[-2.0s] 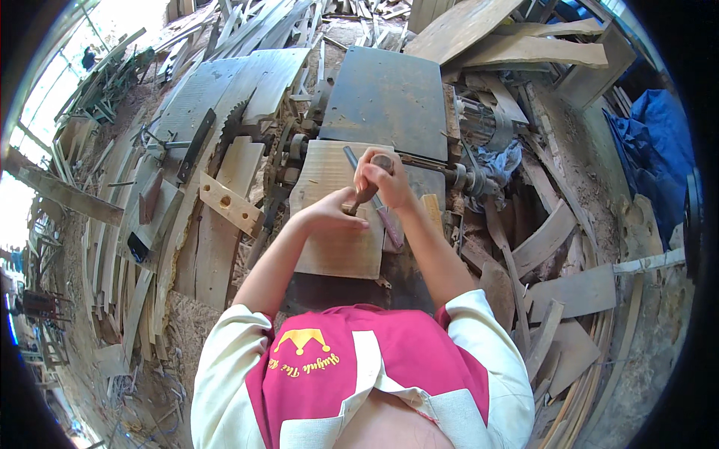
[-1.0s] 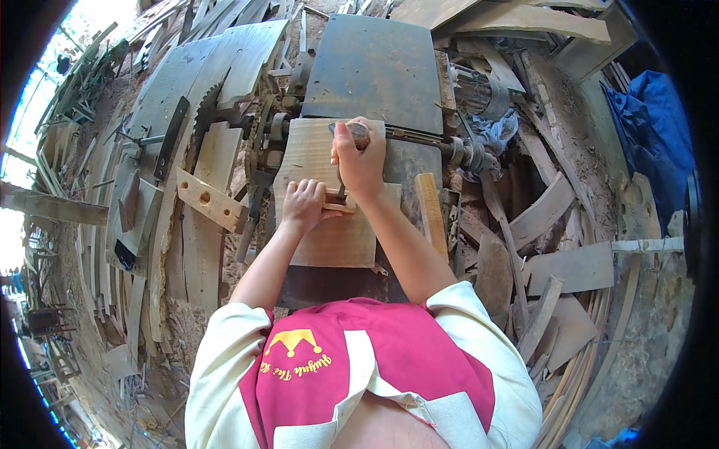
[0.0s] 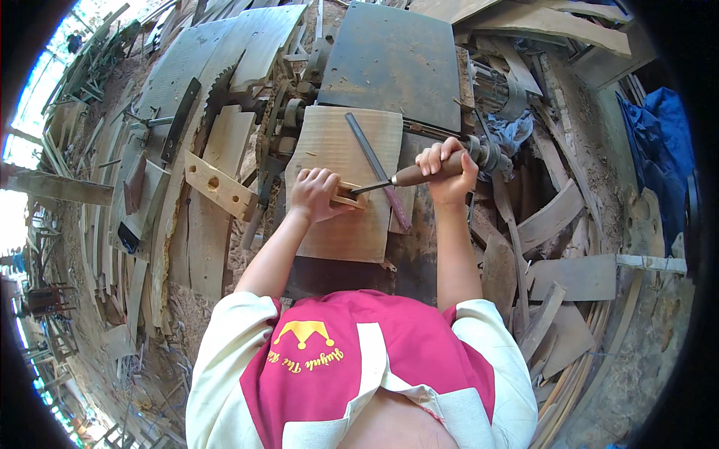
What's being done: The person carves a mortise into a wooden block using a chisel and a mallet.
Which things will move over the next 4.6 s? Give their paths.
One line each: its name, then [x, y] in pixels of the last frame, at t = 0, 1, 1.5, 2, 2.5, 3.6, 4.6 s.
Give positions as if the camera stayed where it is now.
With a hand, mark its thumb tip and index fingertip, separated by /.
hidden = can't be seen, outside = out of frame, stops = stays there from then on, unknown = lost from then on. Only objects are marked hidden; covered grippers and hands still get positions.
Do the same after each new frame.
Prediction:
chisel with brown wooden handle: [416, 174] [377, 195] [374, 147] [401, 171] [360, 190] [376, 184] [366, 162]
left hand: [349, 206]/[337, 181] [348, 204]/[334, 181] [351, 205]/[335, 181] [348, 204]/[334, 182] [346, 199]/[330, 183] [351, 200]/[333, 182] [387, 170]/[377, 165]
right hand: [467, 153]/[445, 158] [368, 207]/[370, 196] [392, 100]/[383, 115] [437, 145]/[423, 151] [341, 199]/[346, 189] [359, 192]/[363, 183] [429, 225]/[463, 205]

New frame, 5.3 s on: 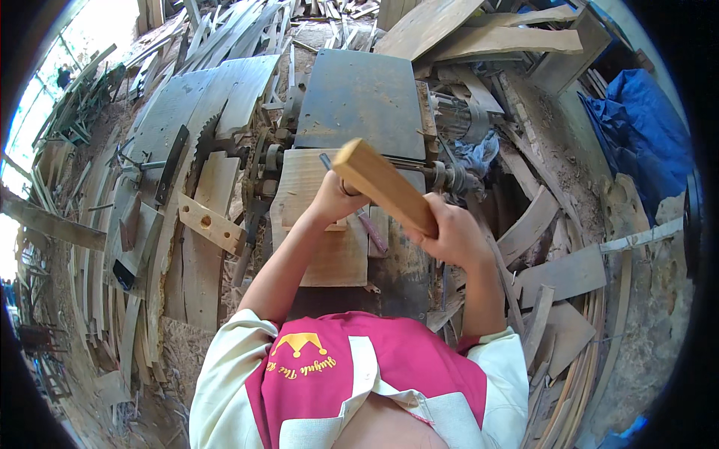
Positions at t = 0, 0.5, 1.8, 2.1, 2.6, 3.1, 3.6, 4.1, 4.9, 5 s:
chisel with brown wooden handle: [348, 191] [346, 179] [356, 187] [357, 183] [350, 183] [352, 185] [346, 174] [354, 169] [390, 182] [391, 191]
long rectangular wooden mallet: [388, 191] [442, 172] [476, 185] [449, 188] [414, 235] [402, 239] stops
left hand: [376, 187]/[366, 183] [367, 184]/[356, 183] [373, 193]/[367, 185] [375, 189]/[365, 184] [372, 189]/[362, 185] [357, 214]/[352, 184] [336, 231]/[319, 205] [337, 230]/[318, 210] stops
right hand: [423, 227]/[430, 199] [437, 221]/[446, 199] [474, 242]/[460, 212] [442, 213]/[452, 205] [408, 231]/[429, 220] [345, 156]/[346, 158] [342, 120]/[346, 136] [368, 109]/[368, 121] [429, 141]/[424, 148] [433, 150]/[429, 157]

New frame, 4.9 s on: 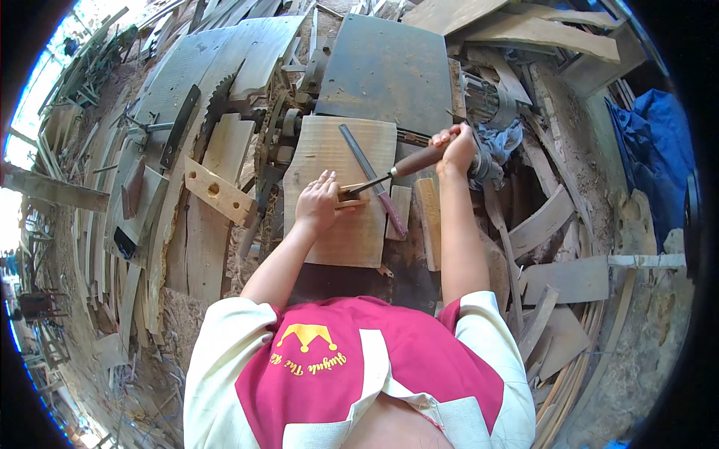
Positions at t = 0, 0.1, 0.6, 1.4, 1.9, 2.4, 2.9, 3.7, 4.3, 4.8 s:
chisel with brown wooden handle: [413, 163] [413, 172] [382, 179] [353, 163] [371, 161] [386, 159] [371, 172] [370, 160] [368, 157] [384, 162]
long rectangular wooden mallet: [428, 222] [428, 222] [428, 222] [428, 222] [428, 222] [428, 222] [428, 222] [428, 222] [428, 222] [518, 164]
small wooden block with rectangular mortise: [343, 198] [346, 197] [343, 197] [345, 194] [345, 204] [343, 198] [343, 196] [362, 212] stops
left hand: [352, 209]/[335, 188] [352, 207]/[336, 187] [350, 209]/[335, 184] [351, 208]/[335, 186] [351, 215]/[341, 187] [351, 210]/[337, 187] [354, 210]/[338, 185] [369, 188]/[352, 149] [388, 160]/[374, 148] [401, 164]/[389, 153]
right hand: [459, 126]/[454, 133] [463, 135]/[457, 142] [422, 136]/[418, 155] [336, 116]/[347, 129] [279, 166]/[300, 172] [413, 114]/[403, 119] [409, 138]/[385, 158] [386, 128]/[361, 138] [415, 224]/[448, 197] [490, 201]/[500, 182]

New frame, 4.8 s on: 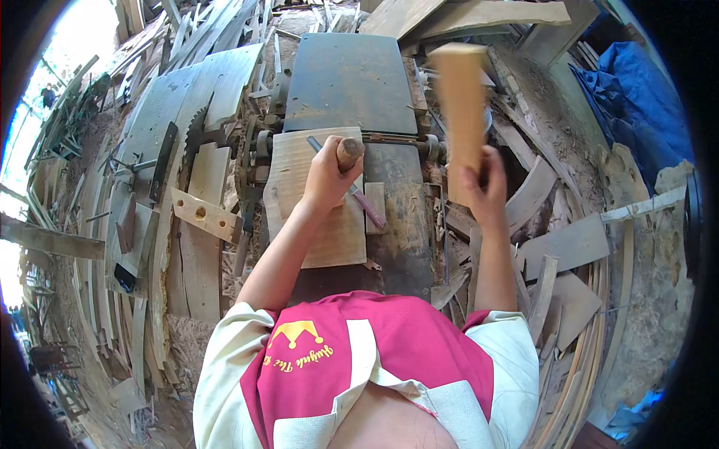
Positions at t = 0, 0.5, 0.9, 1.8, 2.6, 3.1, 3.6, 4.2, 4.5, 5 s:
chisel with brown wooden handle: [347, 157] [344, 156] [338, 159] [294, 164] [270, 180] [287, 163] [291, 157] [306, 160] [316, 159] [317, 158]
long rectangular wooden mallet: [463, 126] [435, 124] [382, 155] [426, 158] [406, 202] [406, 202] [406, 202] [406, 202] [408, 197] [365, 136]
small wooden block with rectangular mortise: [336, 202] [336, 202] [336, 202] [336, 202] [310, 202] [317, 197] stops
left hand: [364, 156]/[350, 148] [358, 156]/[345, 147] [354, 160]/[343, 144] [312, 158]/[306, 156] [268, 163]/[260, 162] [296, 155]/[276, 136] [306, 149]/[291, 142] [321, 155]/[307, 148] [329, 156]/[313, 147] [329, 158]/[310, 145]
right hand: [452, 172]/[461, 153] [424, 185]/[433, 160] [412, 194]/[419, 177] [420, 183]/[430, 176] [328, 213]/[336, 175] [327, 218]/[338, 197] [325, 219]/[338, 193] [396, 217]/[420, 198] [411, 218]/[428, 214] [409, 192]/[418, 172]

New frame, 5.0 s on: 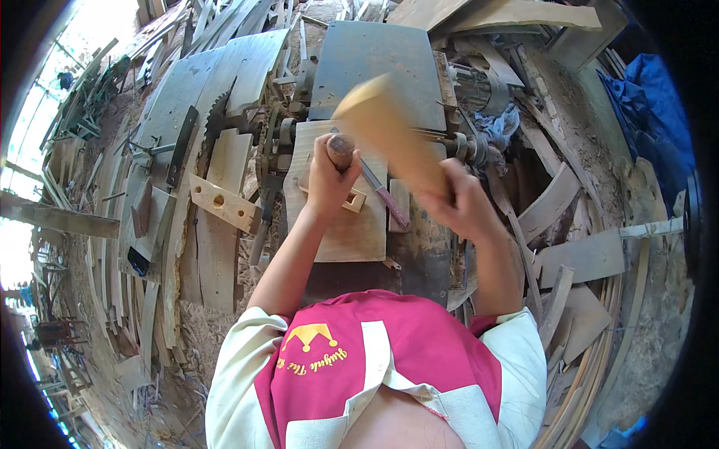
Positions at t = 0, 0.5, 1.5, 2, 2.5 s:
chisel with brown wooden handle: [340, 154] [326, 150] [295, 181] [279, 199] [251, 194]
long rectangular wooden mallet: [395, 139] [400, 147] [434, 209] stops
small wooden block with rectangular mortise: [345, 199] [345, 199] [345, 199] [326, 189] [328, 192]
left hand: [353, 153]/[333, 139] [346, 149]/[327, 139] [300, 172]/[290, 165] [261, 191]/[254, 189] [227, 191]/[219, 187]
right hand: [435, 196]/[445, 175] [434, 191]/[448, 166] [382, 211]/[402, 182] [351, 214]/[358, 192] [351, 213]/[359, 191]

